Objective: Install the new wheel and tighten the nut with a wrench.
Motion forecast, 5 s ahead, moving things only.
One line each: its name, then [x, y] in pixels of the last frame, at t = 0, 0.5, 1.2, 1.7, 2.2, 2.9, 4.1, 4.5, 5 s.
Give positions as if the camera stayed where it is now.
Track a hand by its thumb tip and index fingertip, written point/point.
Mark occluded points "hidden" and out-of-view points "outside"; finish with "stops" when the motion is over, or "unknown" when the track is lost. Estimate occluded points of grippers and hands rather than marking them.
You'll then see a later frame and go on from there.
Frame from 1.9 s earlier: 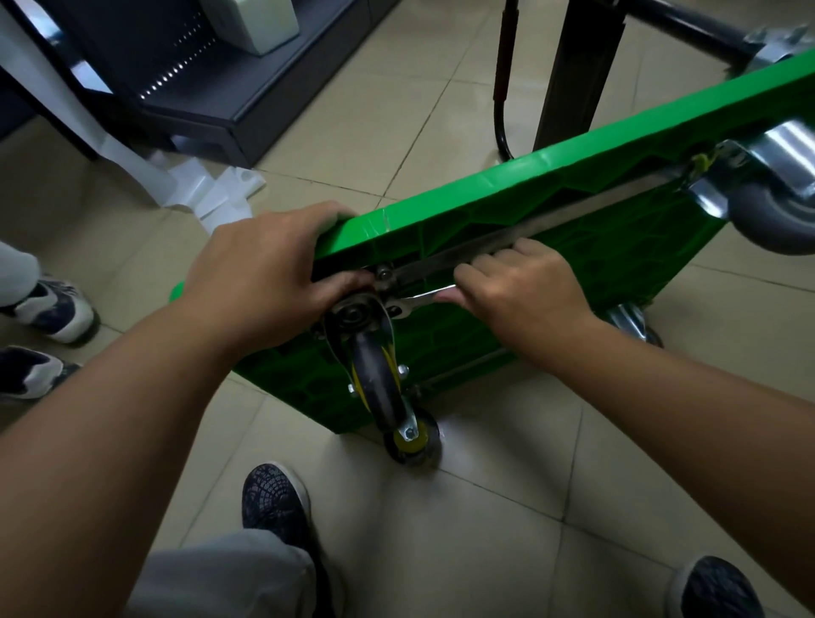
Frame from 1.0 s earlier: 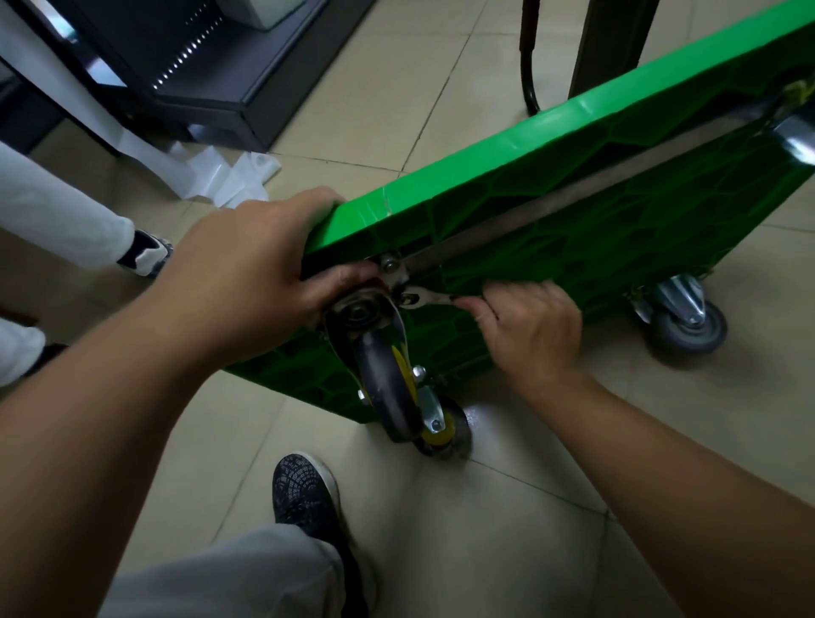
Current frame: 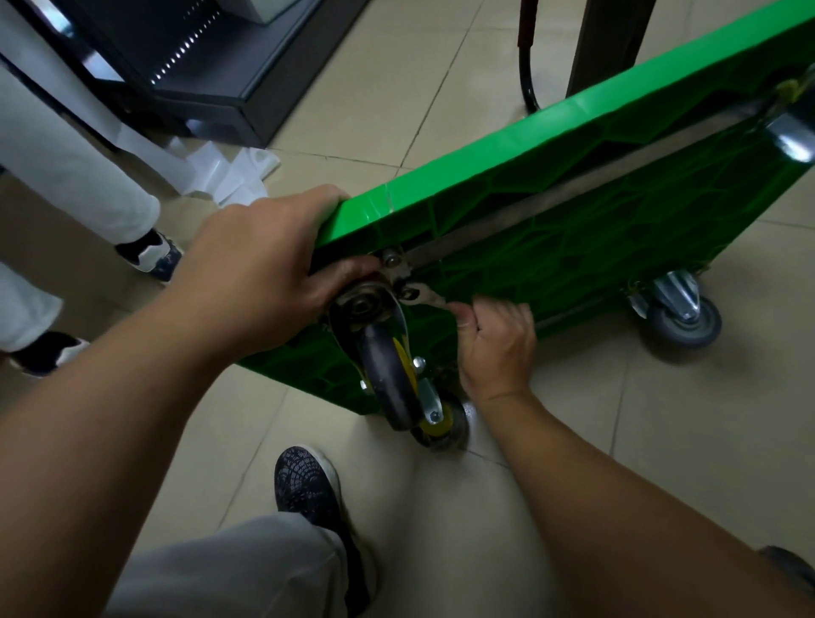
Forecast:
green platform handcart: [528, 227] [520, 234] [456, 289] [462, 283] [473, 278] [466, 280] [603, 227] [580, 234] [560, 230]
silver open-end wrench: [442, 303] [516, 332] [241, 241] [261, 269] [278, 272] [285, 269] [444, 387] [428, 350] [411, 352]
left hand: [375, 258]/[350, 219] [367, 251]/[353, 205] [238, 277]/[259, 217] [276, 307]/[262, 215] [295, 313]/[266, 213] [291, 301]/[266, 211] [416, 299]/[386, 219] [405, 292]/[386, 210] [408, 294]/[390, 213]
right hand: [455, 292]/[475, 329] [523, 335]/[568, 357] [225, 204]/[230, 178] [244, 213]/[258, 209] [256, 248]/[312, 210] [254, 254]/[325, 209] [428, 395]/[428, 431] [413, 350]/[408, 378] [392, 356]/[373, 363]

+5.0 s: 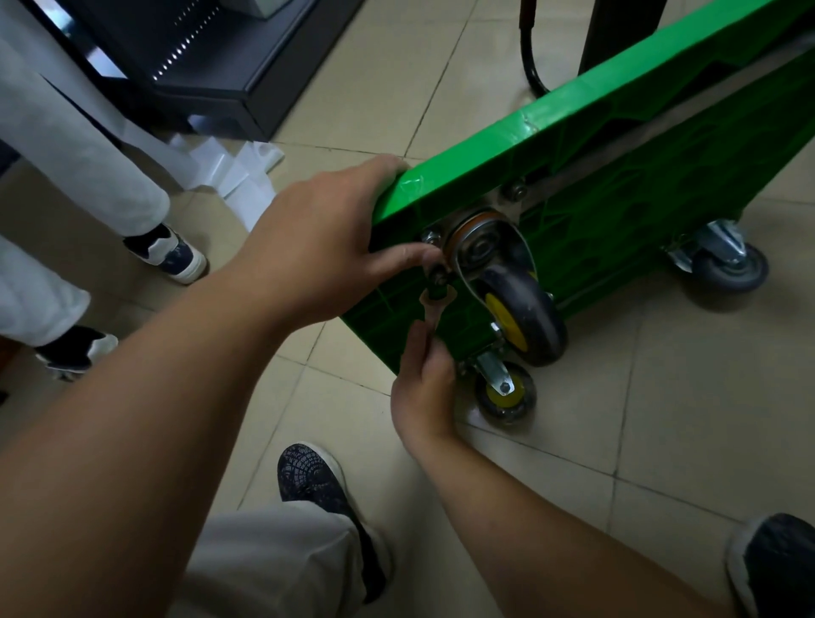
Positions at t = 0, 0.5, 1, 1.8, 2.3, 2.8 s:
silver open-end wrench: [432, 321] [434, 319] [454, 312] [437, 310] [441, 312] [428, 311]
left hand: [439, 250]/[418, 174] [445, 255]/[432, 147] [438, 246]/[445, 128] [438, 226]/[443, 129] stops
right hand: [413, 325]/[395, 333] [418, 321]/[400, 331] [444, 310]/[440, 318] [421, 314]/[402, 327] [423, 312]/[406, 323] [403, 310]/[383, 339]

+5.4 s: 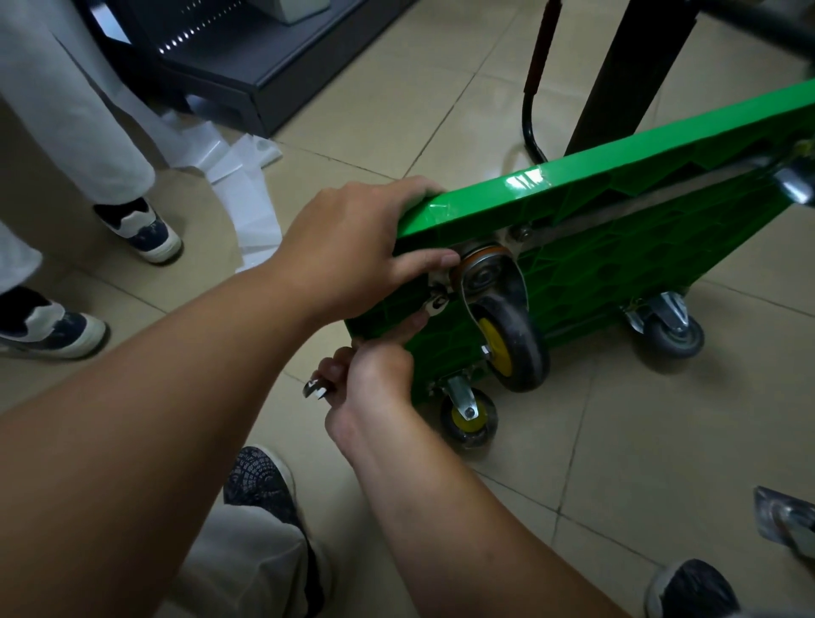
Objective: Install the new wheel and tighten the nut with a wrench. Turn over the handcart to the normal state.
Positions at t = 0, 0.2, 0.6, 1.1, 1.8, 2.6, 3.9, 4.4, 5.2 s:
green platform handcart: [567, 245] [567, 245] [565, 244] [552, 248] [548, 248] [596, 231] [682, 127] stops
silver open-end wrench: hidden [412, 324] [436, 439] [470, 490] [478, 496] [484, 499] stops
left hand: [459, 251]/[448, 196] [462, 253]/[448, 197] [460, 248]/[443, 188] [463, 246]/[443, 187] [460, 246]/[438, 189] [436, 243]/[433, 198] unknown

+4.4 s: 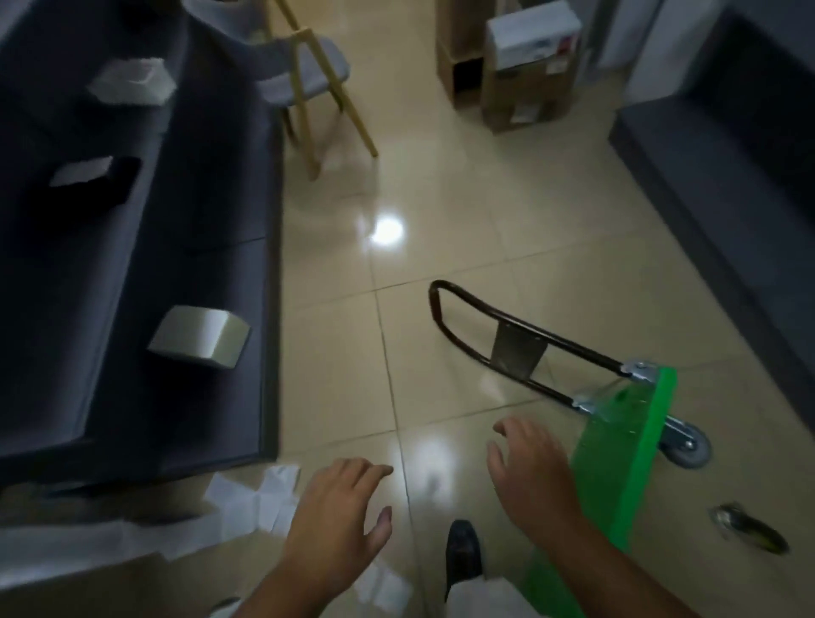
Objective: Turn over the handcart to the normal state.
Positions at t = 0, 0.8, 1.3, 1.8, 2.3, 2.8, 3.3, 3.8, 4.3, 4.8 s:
green platform handcart: [611, 478] [611, 478] [611, 478] [562, 426] [566, 415] [616, 470] [593, 434] [546, 363] [533, 337] [475, 320]
left hand: [388, 530]/[389, 488] [448, 245]/[472, 247] [475, 262]/[491, 273] [445, 299]/[479, 296] [486, 302]/[479, 292] [540, 328]/[537, 315] [589, 288]/[598, 274] [594, 204]/[580, 211] [498, 191]/[516, 183] [452, 158]/[477, 174]
right hand: [494, 451]/[497, 439] [483, 295]/[489, 299] [484, 290]/[492, 297] [421, 282]/[445, 302] [434, 291]/[438, 297] [435, 319]/[435, 319] [438, 340]/[426, 339] [477, 249]/[471, 258] [461, 210]/[453, 222] [422, 193]/[418, 201]

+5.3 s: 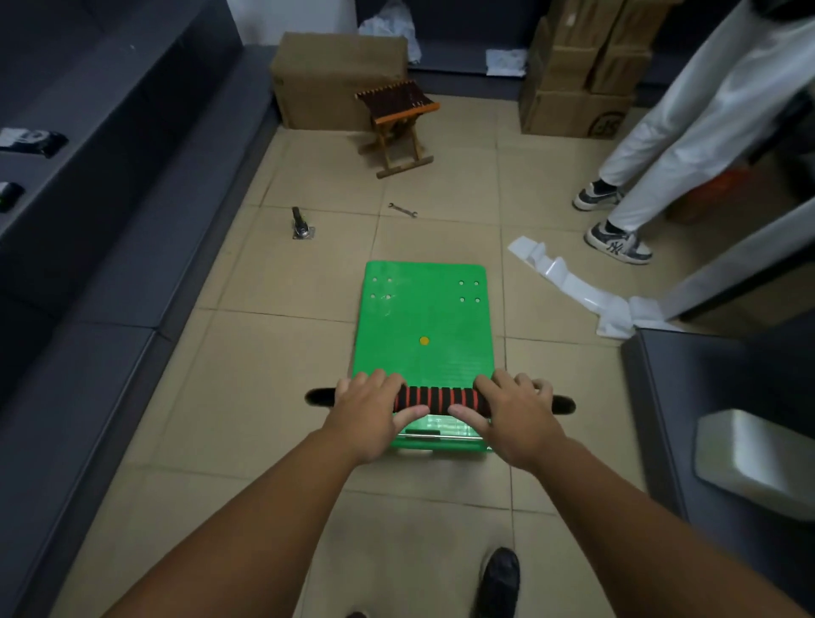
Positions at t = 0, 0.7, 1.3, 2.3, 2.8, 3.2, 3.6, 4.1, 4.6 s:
green platform handcart: [424, 343] [438, 529] outside [415, 386] [425, 238] [411, 167] [412, 140] [410, 155] [419, 241]
left hand: [422, 405]/[399, 393] outside outside [400, 492]/[377, 473] [406, 287]/[388, 292] [406, 207]/[388, 214] [407, 174]/[390, 182] [405, 191]/[389, 197] [399, 285]/[379, 281]
right hand: [455, 404]/[478, 397] outside outside [444, 483]/[461, 471] [438, 289]/[452, 291] [435, 202]/[447, 209] [434, 171]/[446, 179] [434, 189]/[447, 195] [433, 278]/[448, 282]

